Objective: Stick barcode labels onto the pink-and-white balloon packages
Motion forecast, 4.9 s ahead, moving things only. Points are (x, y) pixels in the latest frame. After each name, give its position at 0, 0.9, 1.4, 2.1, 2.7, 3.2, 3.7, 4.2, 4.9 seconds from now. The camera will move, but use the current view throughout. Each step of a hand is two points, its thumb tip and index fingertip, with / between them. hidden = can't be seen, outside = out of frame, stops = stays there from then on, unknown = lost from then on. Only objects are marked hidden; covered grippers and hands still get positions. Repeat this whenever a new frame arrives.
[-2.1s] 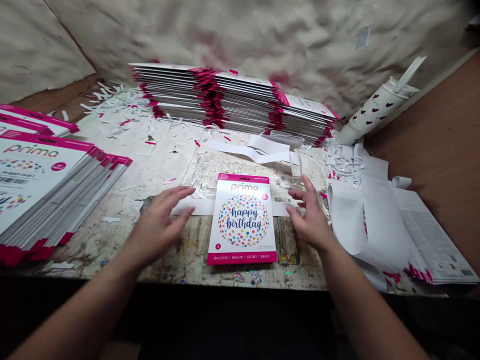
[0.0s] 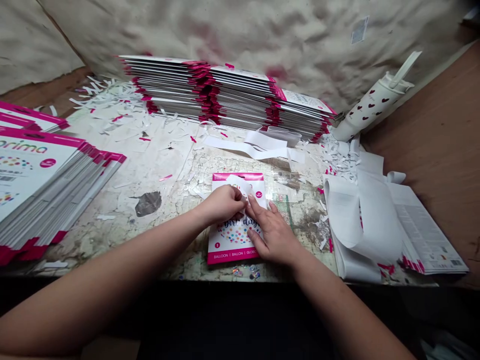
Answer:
bundle of pink-and-white balloon packages: (237, 220) (237, 220) (237, 220) (237, 220) (276, 193) (252, 170) (88, 151) outside outside
white paper band: (241, 194) (242, 208) (237, 206) (239, 206) (272, 206) (244, 184) hidden hidden hidden
white paper band: hidden hidden hidden hidden hidden hidden (243, 148) (247, 147) (226, 194)
barcode label: hidden hidden (249, 203) (248, 205) (249, 198) (250, 188) hidden hidden hidden
left hand: (249, 205)/(245, 209) (251, 241)/(249, 215) (250, 239)/(250, 215) (250, 242)/(252, 223) (238, 232)/(238, 199) (250, 234)/(239, 187) unknown
right hand: (250, 231)/(250, 195) (264, 221)/(269, 193) (253, 200)/(260, 201) (252, 222)/(254, 201) (283, 223)/(285, 204) (248, 206)/(258, 175) (243, 214)/(236, 203) (283, 160)/(287, 145) (251, 116)/(242, 103)

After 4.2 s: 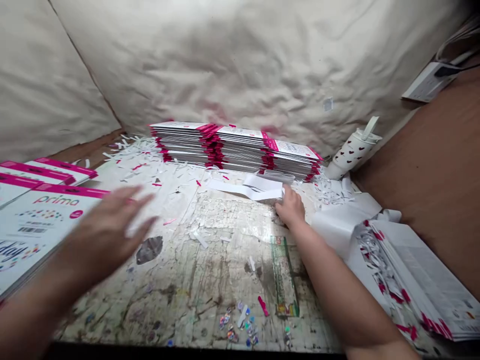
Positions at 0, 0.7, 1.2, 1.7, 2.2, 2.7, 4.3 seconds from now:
bundle of pink-and-white balloon packages: (240, 133) (240, 133) (232, 132) (233, 131) (236, 258) (278, 291) (234, 250)
white paper band: (247, 190) (227, 240) (223, 237) (218, 238) (217, 244) (217, 258) (217, 258)
left hand: (154, 217)/(152, 193) (257, 279)/(257, 244) (255, 275)/(255, 242) (248, 275)/(251, 248) (221, 225)/(233, 214) (252, 336)/(230, 253) unknown
right hand: (281, 202)/(284, 188) (250, 171)/(242, 160) (242, 142)/(242, 134) (247, 134)/(242, 130) (283, 246)/(261, 235) (283, 313)/(302, 274) (361, 277)/(360, 270)

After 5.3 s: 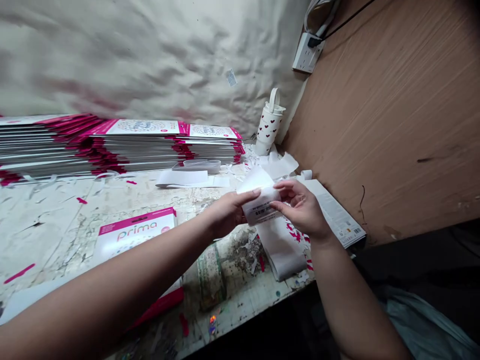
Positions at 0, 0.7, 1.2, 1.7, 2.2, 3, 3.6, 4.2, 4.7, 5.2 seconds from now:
white paper band: (37, 297) (37, 297) (30, 307) outside (77, 274) (99, 260) (125, 263) (125, 268) (128, 270) (131, 269)
long white strip of label backing paper: (260, 195) (256, 200) (244, 217) stops
left hand: (263, 194)/(267, 195) (239, 169)/(241, 183) (61, 307)/(64, 287) (62, 285)/(66, 288) (125, 267)/(114, 277) (144, 256)/(139, 268) (138, 285)/(133, 263) (141, 294)/(135, 266) (147, 296)/(141, 266) (147, 297)/(148, 265)
right hand: (272, 204)/(275, 186) (263, 240)/(268, 215) (195, 246)/(190, 207) (186, 232)/(194, 193) (138, 294)/(117, 250) (157, 288)/(132, 257) (156, 288)/(147, 249) (156, 289)/(137, 265) (155, 291)/(139, 257) (158, 293)/(136, 266)

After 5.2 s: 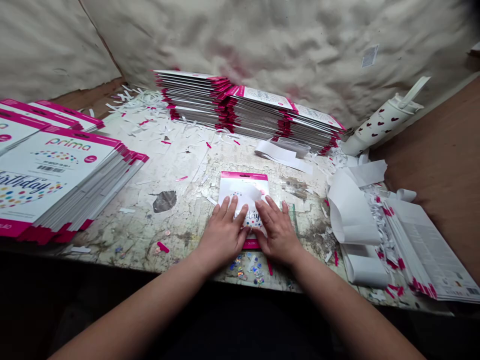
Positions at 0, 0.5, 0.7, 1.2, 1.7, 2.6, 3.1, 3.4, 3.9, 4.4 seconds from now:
bundle of pink-and-white balloon packages: (245, 210) (245, 210) (245, 210) (245, 210) (249, 207) (109, 155) (15, 120) stops
white paper band: (246, 203) (242, 201) (242, 202) (244, 202) (250, 194) hidden hidden hidden hidden hidden
white paper band: (283, 156) (283, 156) (283, 156) (283, 156) (283, 156) (283, 156) (278, 153) (280, 156) (300, 170) (260, 208)
barcode label: hidden (247, 199) (247, 201) (248, 201) (255, 194) hidden hidden hidden hidden hidden
left hand: (247, 227)/(247, 206) (248, 227)/(251, 210) (248, 227)/(252, 210) (251, 233)/(255, 218) (230, 204)/(228, 184) unknown
right hand: (257, 229)/(255, 203) (254, 195)/(261, 197) (251, 198)/(259, 199) (258, 216)/(259, 200) (279, 208)/(274, 197) (258, 188)/(255, 187) (293, 163)/(299, 158) (300, 164)/(299, 163) (310, 172)/(310, 181) (296, 200)/(306, 202)

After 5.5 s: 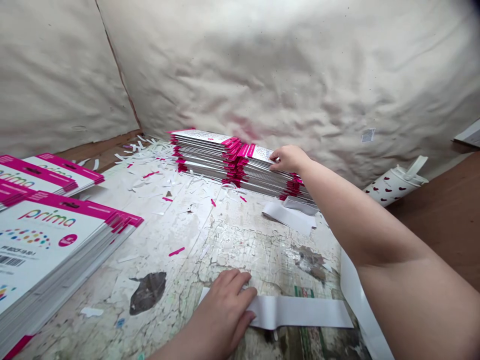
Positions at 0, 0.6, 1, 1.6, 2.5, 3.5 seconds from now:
bundle of pink-and-white balloon packages: (262, 155) (270, 113) (264, 351) outside outside outside
white paper band: (274, 311) (278, 304) (271, 286) (264, 266) stops
left hand: (248, 313)/(259, 299) (250, 301)/(258, 288) (240, 293)/(251, 267) unknown
right hand: (273, 168)/(271, 163) (282, 126)/(277, 123) outside unknown

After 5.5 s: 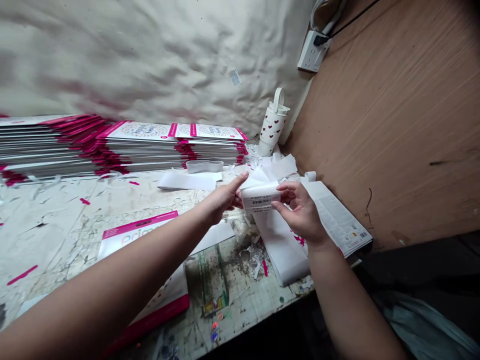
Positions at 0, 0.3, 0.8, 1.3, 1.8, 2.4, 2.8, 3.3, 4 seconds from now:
white paper band: (214, 236) (214, 236) (214, 236) (214, 236) (214, 236) (125, 273) (185, 241) (192, 239) (193, 234)
long white strip of label backing paper: (261, 192) (261, 189) (256, 190) (257, 191) (239, 212) stops
left hand: (246, 172)/(250, 200) (241, 170)/(256, 196) (262, 190)/(264, 192) (259, 190)/(264, 190) (137, 237)/(129, 238) (34, 305)/(21, 324) (116, 272)/(104, 286) (132, 276)/(127, 282) (128, 302)/(139, 270)
right hand: (274, 205)/(278, 189) (273, 204)/(274, 187) (272, 203)/(271, 199) (275, 208)/(272, 201) (218, 243)/(206, 214) (208, 234)/(212, 202) (135, 297)/(123, 248) (158, 299)/(134, 262) (157, 303)/(135, 257)

